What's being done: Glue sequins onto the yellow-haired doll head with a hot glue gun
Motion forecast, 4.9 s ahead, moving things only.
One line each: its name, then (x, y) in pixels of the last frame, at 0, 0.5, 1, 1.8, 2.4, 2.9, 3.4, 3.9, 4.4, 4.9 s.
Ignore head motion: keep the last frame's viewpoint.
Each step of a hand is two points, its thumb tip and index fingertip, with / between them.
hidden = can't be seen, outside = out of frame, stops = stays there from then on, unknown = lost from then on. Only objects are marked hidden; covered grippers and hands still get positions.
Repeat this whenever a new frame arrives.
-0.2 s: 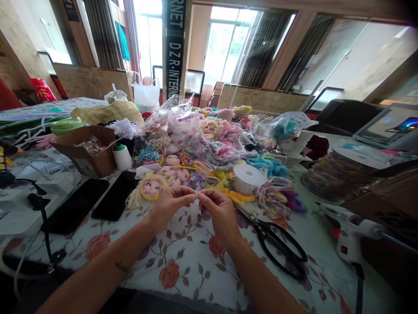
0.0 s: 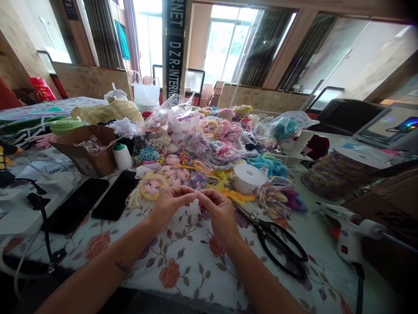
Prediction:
white hot glue gun: (351, 226) (351, 226) (351, 226) (351, 226) (351, 226) (357, 226) (240, 238) (232, 239) stops
left hand: (198, 193)/(197, 195) (196, 194)/(195, 196) (196, 193)/(195, 196) (195, 192)/(193, 195) (191, 190)/(189, 193) (193, 191)/(190, 195) (193, 192)/(191, 196) (194, 195)/(191, 198) stops
right hand: (198, 193)/(198, 197) (197, 194)/(198, 197) (197, 194)/(197, 197) (201, 192)/(199, 192) (351, 250)/(360, 255) (338, 237)/(349, 252) (218, 245)/(213, 252) (214, 244)/(213, 275) (213, 243)/(210, 266) (212, 244)/(211, 263)

